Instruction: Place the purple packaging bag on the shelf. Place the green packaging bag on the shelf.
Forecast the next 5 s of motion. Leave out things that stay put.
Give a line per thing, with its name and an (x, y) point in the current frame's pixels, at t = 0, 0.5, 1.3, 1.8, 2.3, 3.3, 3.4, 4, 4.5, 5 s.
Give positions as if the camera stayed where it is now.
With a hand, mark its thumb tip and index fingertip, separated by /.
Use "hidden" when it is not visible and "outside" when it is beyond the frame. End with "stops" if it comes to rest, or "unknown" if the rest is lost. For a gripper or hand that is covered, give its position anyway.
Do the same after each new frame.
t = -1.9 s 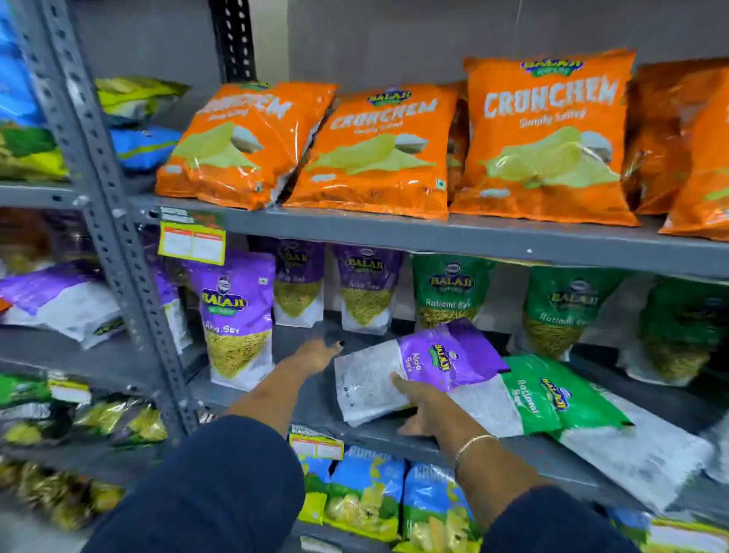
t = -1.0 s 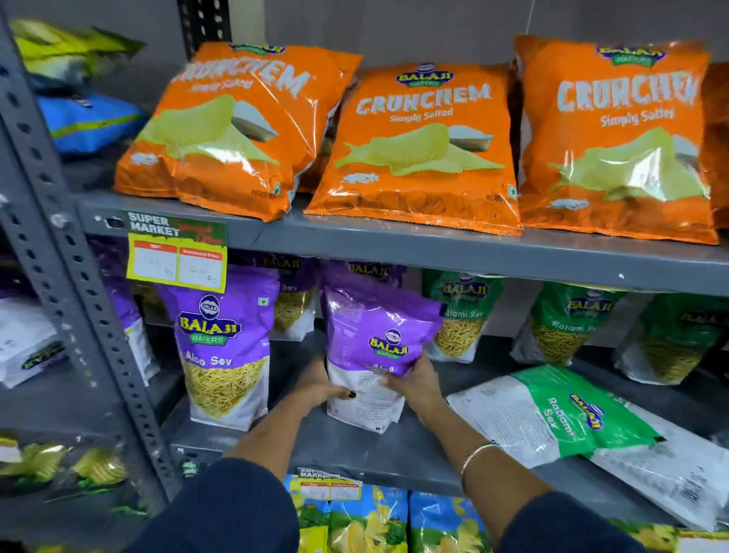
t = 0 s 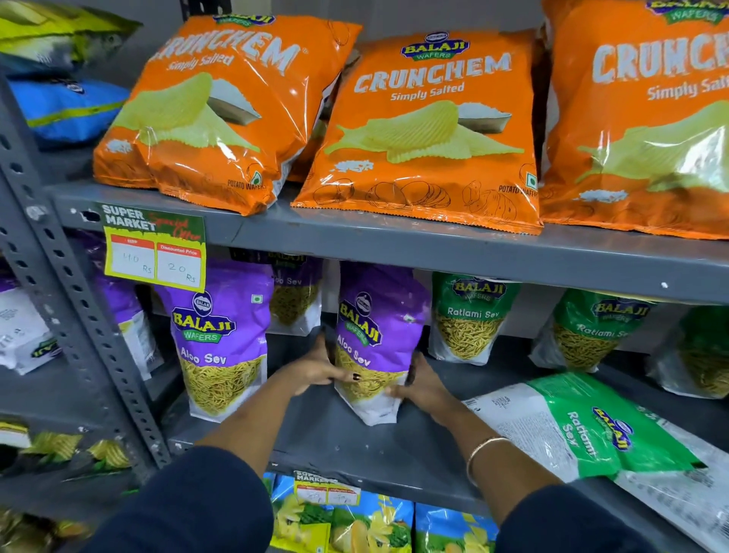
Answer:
green Ratlami Sev pouch: (572, 429) (572, 429) (549, 434) (521, 370) (511, 384) stops
green Ratlami Sev pouch: (681, 485) (681, 485) (681, 485) (681, 485) (681, 485) (681, 485) (681, 485) (673, 465) (672, 465) (708, 415)
left hand: (351, 380)/(335, 335) (359, 379)/(346, 352) (509, 408)/(477, 395) (483, 411)/(467, 366) (464, 416)/(473, 396) (474, 433)/(479, 406) (475, 434)/(475, 405) unknown
right hand: (388, 393)/(402, 361) (398, 385)/(406, 353) (542, 438)/(542, 470) (521, 419)/(548, 390) (540, 448)/(536, 412) (523, 457)/(516, 409) (525, 453)/(520, 408) (588, 436)/(592, 412) (674, 427)/(674, 433) (696, 432)/(670, 405)

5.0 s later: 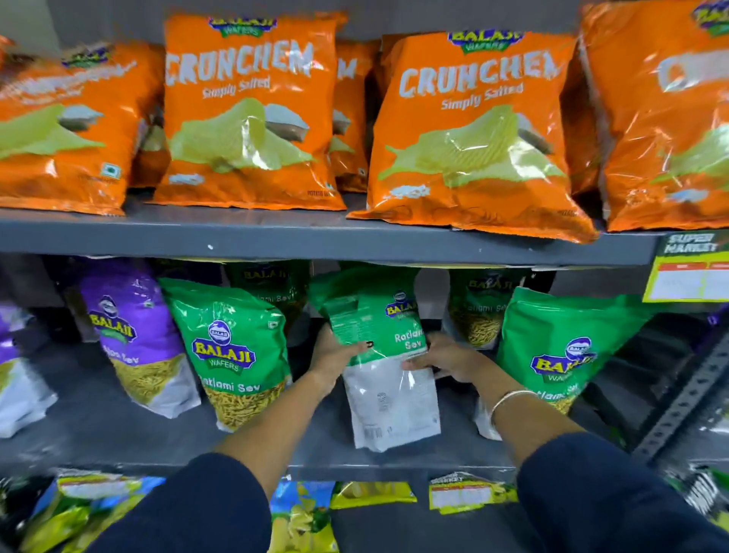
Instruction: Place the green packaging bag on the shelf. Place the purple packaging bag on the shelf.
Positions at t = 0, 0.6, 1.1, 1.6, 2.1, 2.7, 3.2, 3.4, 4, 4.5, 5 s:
green Ratlami Sev pouch: (230, 353) (230, 353) (230, 353) (230, 353) (230, 353) (230, 353) (230, 353) (230, 353) (230, 353) (247, 359) (236, 363)
green Ratlami Sev pouch: (382, 356) (373, 346) (397, 337) (402, 333) (398, 348) (385, 357) (391, 354) (397, 355) (415, 359) stops
left hand: (368, 349)/(355, 328) (356, 376)/(354, 350) (372, 371)/(366, 336) (390, 369)/(374, 333) (379, 395)/(367, 354) (384, 393)/(363, 350) (382, 410)/(361, 360) (388, 411)/(363, 361) (291, 466)/(272, 485) (247, 415)/(233, 372) (246, 420)/(231, 375)
right hand: (404, 373)/(403, 355) (406, 380)/(408, 367) (418, 386)/(419, 350) (417, 383)/(425, 344) (407, 393)/(422, 361) (381, 288)/(385, 280) (399, 390)/(437, 363) (404, 404)/(427, 378) (325, 452)/(340, 458) (262, 395)/(300, 359) (264, 314)/(284, 286)

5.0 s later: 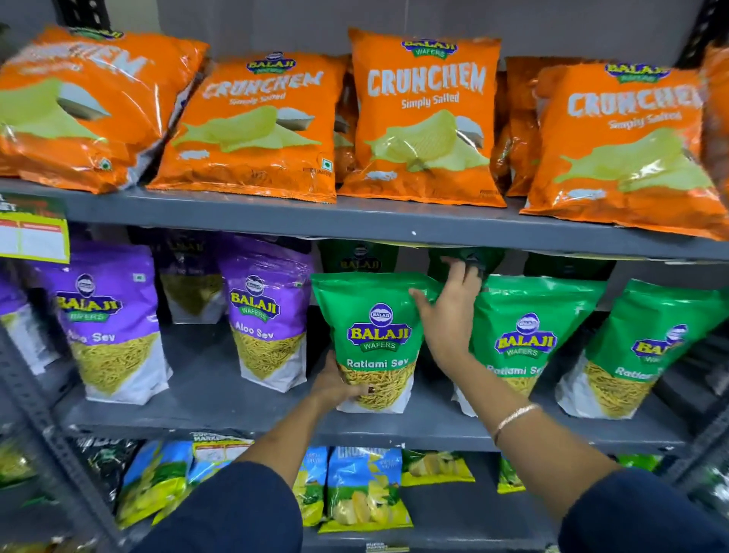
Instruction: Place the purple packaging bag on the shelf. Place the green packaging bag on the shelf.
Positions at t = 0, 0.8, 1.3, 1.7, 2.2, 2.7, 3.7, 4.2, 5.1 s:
purple Aloo Sev pouch: (267, 315) (257, 321) (225, 325) (241, 323) (232, 322) (225, 326) stops
green Ratlami Sev pouch: (375, 340) (384, 337) (384, 337) (384, 337) (384, 337) (384, 337) (360, 338) stops
green Ratlami Sev pouch: (527, 342) (527, 342) (527, 342) (527, 342) (527, 342) (527, 342) (527, 342) (527, 342) (492, 341)
left hand: (368, 393)/(339, 356) (241, 358)/(238, 326) (232, 366)/(220, 337) (224, 375)/(217, 345) (220, 379)/(208, 350) (235, 392)/(208, 374) (354, 393)/(325, 352) (429, 407)/(397, 389) (481, 394)/(446, 357)
right hand: (408, 296)/(427, 272) (256, 370)/(281, 342) (219, 262)/(246, 253) (204, 328)/(217, 321) (237, 384)/(268, 352) (308, 424)/(311, 429) (368, 281)/(373, 270) (484, 388)/(501, 394) (519, 292)/(521, 264)

